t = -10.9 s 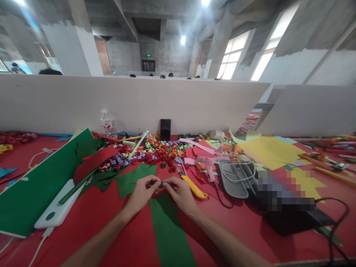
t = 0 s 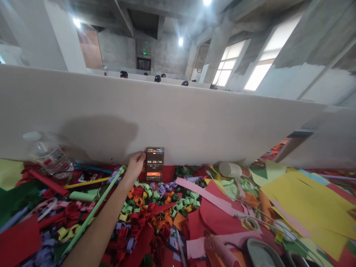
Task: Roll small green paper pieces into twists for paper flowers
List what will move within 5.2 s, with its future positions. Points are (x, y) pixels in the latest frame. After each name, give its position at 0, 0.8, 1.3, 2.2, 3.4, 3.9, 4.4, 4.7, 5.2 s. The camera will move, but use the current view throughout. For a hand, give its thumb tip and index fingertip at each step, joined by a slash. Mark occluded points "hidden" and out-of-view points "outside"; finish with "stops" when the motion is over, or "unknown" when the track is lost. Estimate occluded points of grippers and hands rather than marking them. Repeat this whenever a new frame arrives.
left hand: (147, 151)/(149, 154) (138, 256)/(148, 242) outside outside outside outside outside outside outside

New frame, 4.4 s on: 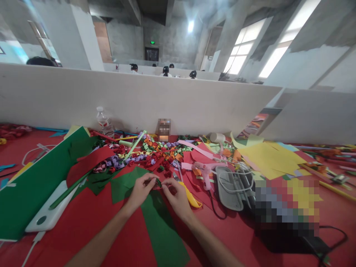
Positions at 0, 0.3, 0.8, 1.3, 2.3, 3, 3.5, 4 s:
left hand: (157, 179)/(159, 179) (158, 180)/(161, 178) (161, 186)/(161, 180) (160, 185)/(162, 179) (160, 185)/(161, 180) (158, 183)/(160, 178) stops

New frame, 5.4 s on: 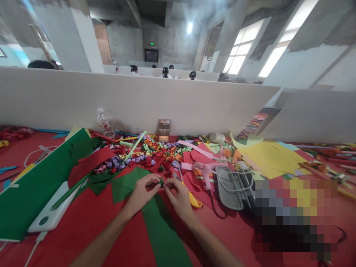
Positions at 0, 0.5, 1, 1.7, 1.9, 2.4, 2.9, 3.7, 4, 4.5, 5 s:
left hand: (160, 185)/(161, 183) (160, 184)/(162, 185) (161, 184)/(162, 185) (161, 184)/(164, 187) (162, 185)/(162, 183) (162, 184)/(164, 190) (161, 182)/(163, 183) (156, 188)/(161, 185) (157, 189)/(162, 187) (157, 185)/(161, 182) (157, 187)/(160, 183)

